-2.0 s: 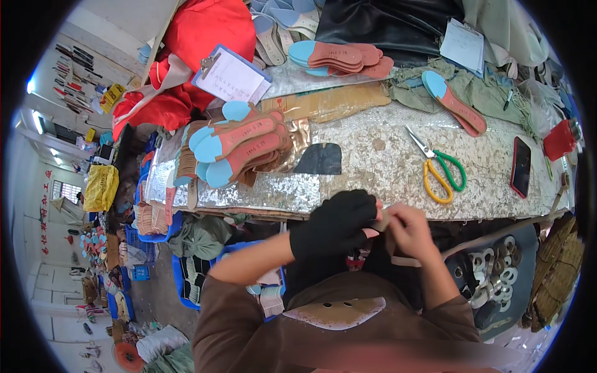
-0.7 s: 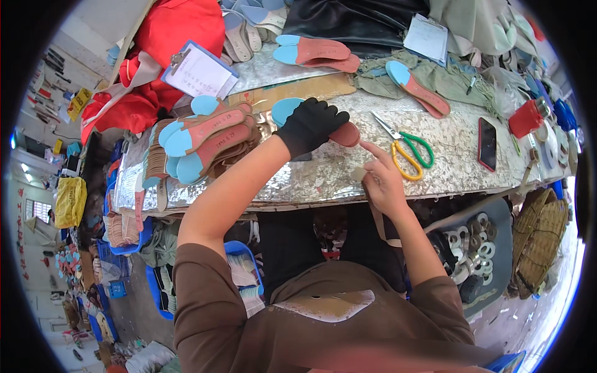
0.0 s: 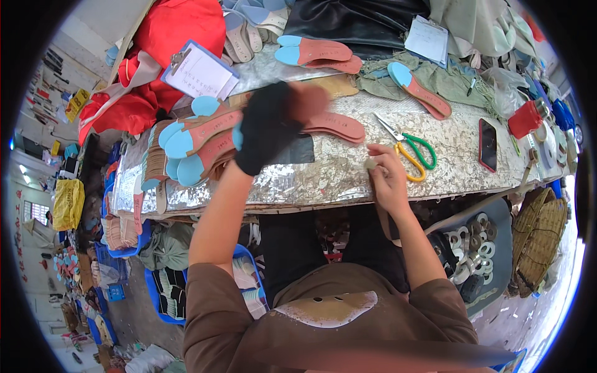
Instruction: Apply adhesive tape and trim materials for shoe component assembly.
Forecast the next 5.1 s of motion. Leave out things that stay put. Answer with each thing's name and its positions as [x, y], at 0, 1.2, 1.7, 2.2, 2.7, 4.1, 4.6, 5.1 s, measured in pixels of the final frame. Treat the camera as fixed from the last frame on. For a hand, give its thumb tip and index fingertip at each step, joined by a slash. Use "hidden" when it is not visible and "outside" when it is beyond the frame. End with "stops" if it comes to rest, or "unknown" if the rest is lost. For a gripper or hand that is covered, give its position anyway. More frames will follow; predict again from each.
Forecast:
tan adhesive tape strip: [383, 220] [364, 192] [365, 197] [374, 193] [332, 164] [357, 206] [337, 210] [347, 199]
pink insole with blue toe: [287, 110] [328, 175] [326, 175] [332, 179] [332, 175] [335, 218] [317, 224] [331, 222]
left hand: [306, 119]/[298, 98] [306, 172]/[300, 153] [308, 170]/[302, 156] [309, 173]/[308, 167] [322, 171]/[326, 167] [337, 222]/[328, 211] [313, 211]/[317, 203] [338, 202]/[341, 200]
right hand: [368, 167]/[370, 164] [321, 162]/[317, 156] [317, 165]/[314, 159] [333, 163]/[339, 160] [339, 165]/[346, 163] [370, 199]/[386, 204] [342, 216]/[347, 213] [341, 218]/[349, 213]

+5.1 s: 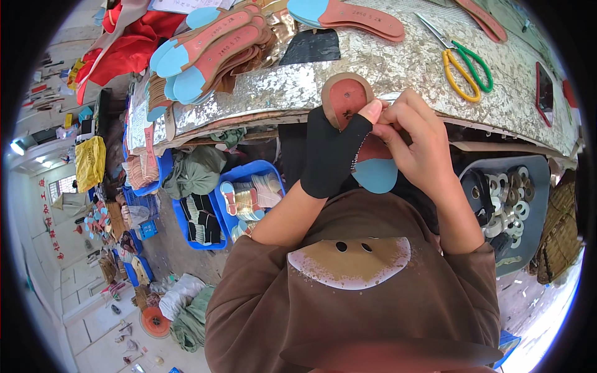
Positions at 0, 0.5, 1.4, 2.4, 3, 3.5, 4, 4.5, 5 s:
tan adhesive tape strip: [384, 104] [488, 156] [492, 145] [449, 170] [454, 179] [452, 169] [441, 175] [371, 231] [321, 173]
pink insole with blue toe: [362, 133] [359, 135] [352, 137] [213, 159] [192, 190] [188, 213] [175, 191] [166, 173] [226, 118]
left hand: [373, 106]/[377, 106] [385, 137]/[382, 132] [372, 154]/[390, 143] [195, 176]/[234, 159] [175, 210]/[207, 190] [180, 229]/[208, 210] [165, 209]/[194, 189] [155, 186]/[179, 173] [228, 130]/[249, 121]
right hand: [375, 130]/[387, 124] [387, 145]/[391, 139] [390, 150]/[393, 140] [559, 172]/[560, 183] [551, 152]/[554, 161] [571, 128]/[574, 142] [563, 190]/[567, 191] [496, 256]/[504, 261] [484, 81]/[476, 54]

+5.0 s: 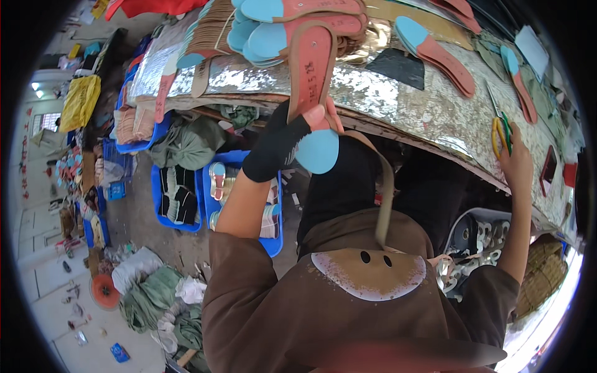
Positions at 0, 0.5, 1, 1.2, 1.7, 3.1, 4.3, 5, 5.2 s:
green and yellow scissors: [500, 123] [474, 201] [395, 198] [399, 196] [442, 199] [515, 141] stops
tan adhesive tape strip: [387, 186] [432, 183] [475, 213] [474, 215] [469, 251] stops
pink insole with blue toe: [313, 95] [320, 92] [369, 161] [385, 199] [325, 139] [344, 62] hidden outside outside
small stack of pink and blue insoles: [436, 54] [436, 54] [436, 54] [436, 54] [436, 54] [436, 54] [433, 46] [431, 54] [458, 58]
left hand: [318, 109]/[333, 109] [332, 99]/[341, 105] [369, 152]/[385, 132] [378, 170]/[394, 151] [359, 145]/[356, 133] [404, 48]/[386, 46] [472, 240]/[478, 218] [416, 91]/[393, 30] [414, 58]/[409, 34]
right hand: [510, 149]/[512, 127] [455, 214]/[477, 164] [387, 207]/[385, 183] [387, 209]/[390, 181] [427, 216]/[434, 183] [408, 167]/[407, 157] [449, 67]/[457, 55] [452, 82]/[463, 66] [463, 95]/[469, 85]

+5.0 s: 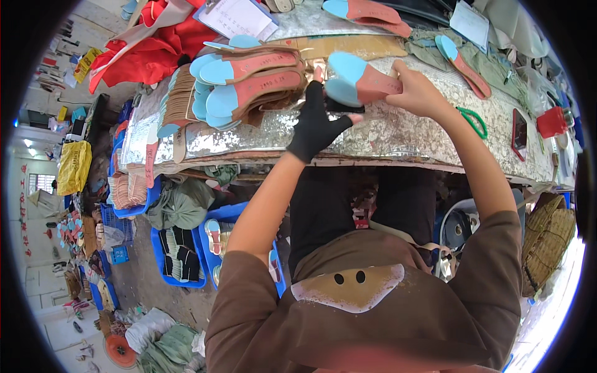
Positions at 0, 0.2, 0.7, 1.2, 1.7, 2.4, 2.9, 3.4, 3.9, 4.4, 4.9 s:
tan adhesive tape strip: [406, 238] [406, 238] [421, 224] [469, 261] [421, 200] [431, 204] [435, 192] [408, 161] [398, 163] [400, 161] [407, 164]
pink insole with blue toe: [359, 92] [367, 89] [383, 128] [383, 128] [383, 128] [383, 128] [388, 130] [377, 129] stops
small stack of pink and blue insoles: [366, 77] [388, 72] [363, 84] stops
left hand: [356, 118]/[321, 71] [350, 87]/[341, 67] [379, 229]/[389, 218] [409, 231]/[411, 223] [296, 217]/[292, 213] [314, 207]/[308, 202] [360, 127]/[360, 115] [356, 125]/[356, 115] [359, 123]/[356, 101] [362, 121]/[361, 114] [366, 120]/[365, 116]
right hand: [389, 97]/[395, 77] [397, 105]/[404, 93] [420, 209]/[422, 198] [424, 225]/[432, 227] [433, 187]/[446, 191] [319, 218]/[324, 205] [366, 177]/[366, 188] [381, 112]/[380, 100] [376, 112]/[370, 105] [376, 108]/[377, 102] [389, 122]/[396, 119]

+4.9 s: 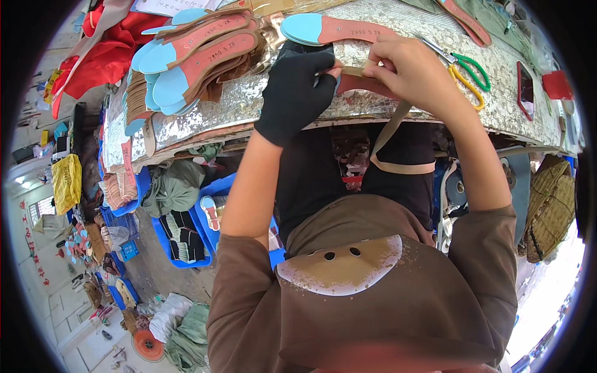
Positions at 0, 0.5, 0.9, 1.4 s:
tan adhesive tape strip: [390, 129] [402, 138] [412, 136] [418, 149]
pink insole with blue toe: [359, 83] [374, 89] [373, 90] [387, 115]
left hand: [339, 72]/[339, 66] [365, 82]/[374, 76] [370, 81]/[380, 79] [383, 116]/[373, 105]
right hand: [370, 71]/[378, 67] [397, 79]/[404, 75] [415, 88]/[424, 84] [410, 105]/[428, 107]

